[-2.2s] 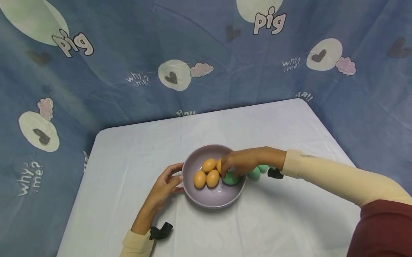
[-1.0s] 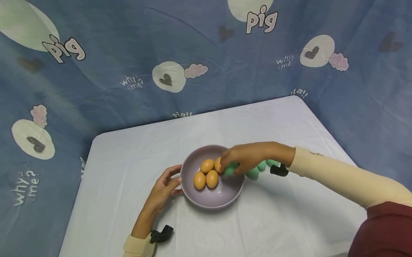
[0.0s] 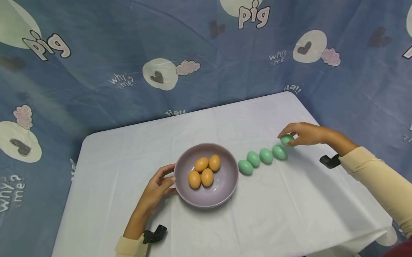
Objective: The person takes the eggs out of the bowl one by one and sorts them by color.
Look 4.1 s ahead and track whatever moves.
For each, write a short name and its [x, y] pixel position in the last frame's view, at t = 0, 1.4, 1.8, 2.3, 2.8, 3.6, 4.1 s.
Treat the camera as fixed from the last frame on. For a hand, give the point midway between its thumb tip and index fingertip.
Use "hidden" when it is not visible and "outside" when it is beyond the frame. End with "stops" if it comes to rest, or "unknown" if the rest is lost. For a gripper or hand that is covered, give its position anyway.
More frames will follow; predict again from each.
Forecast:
green egg: [287, 140] [287, 151] stops
right hand: [276, 143] [273, 151] [267, 141] [229, 152] [195, 164] [184, 183] [184, 187]

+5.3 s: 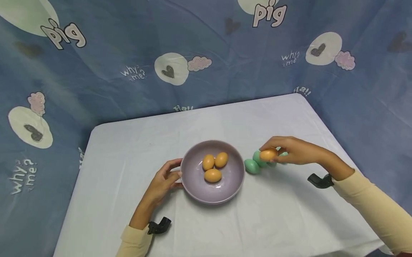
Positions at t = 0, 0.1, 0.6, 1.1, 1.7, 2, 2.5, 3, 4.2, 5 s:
orange egg: [268, 155] [275, 158] [279, 178] [276, 186] stops
orange egg: [213, 176] [213, 176] [213, 176] [213, 176] [213, 176] [213, 176] [213, 176] [213, 176] [211, 179] [243, 158]
right hand: [259, 157] [265, 161] [270, 178] [266, 186] [267, 185] [266, 176] [234, 164] [208, 170] [204, 185] [233, 164]

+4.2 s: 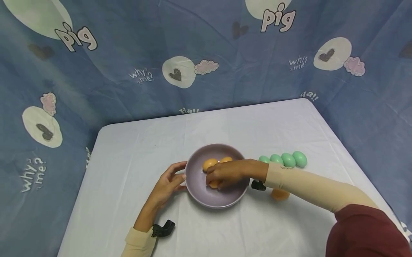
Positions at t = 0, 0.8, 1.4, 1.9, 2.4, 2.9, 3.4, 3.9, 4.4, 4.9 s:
orange egg: [215, 182] [248, 162] [293, 172] [298, 181] [296, 183] [296, 189] stops
orange egg: [210, 165] [210, 165] [210, 165] [210, 165] [210, 165] [210, 165] [210, 165] [210, 165] [210, 178] [210, 181]
right hand: [208, 187] [237, 168] [280, 175] [285, 183] [283, 184] [284, 178] [248, 171] [214, 171] [205, 172] [205, 178]

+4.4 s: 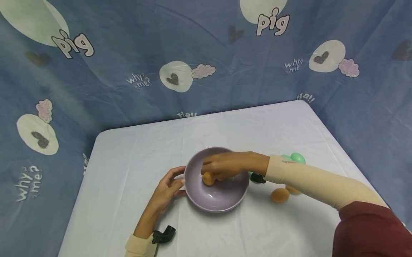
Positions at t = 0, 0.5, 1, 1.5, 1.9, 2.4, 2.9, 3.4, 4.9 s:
orange egg: [209, 178] [210, 181] [208, 187] [209, 189] [208, 189] [209, 184] [248, 162] [293, 167] [317, 186]
right hand: [204, 175] [204, 181] [205, 186] [202, 188] [203, 190] [202, 183] [238, 166] [282, 171] [305, 185]

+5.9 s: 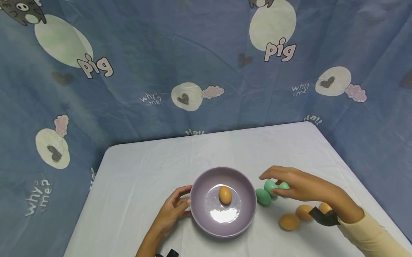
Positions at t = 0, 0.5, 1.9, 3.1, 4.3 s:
orange egg: [225, 195] [225, 195] [224, 199] [337, 187] [342, 204]
right hand: [259, 186] [228, 184] [218, 201] [326, 188] [330, 203]

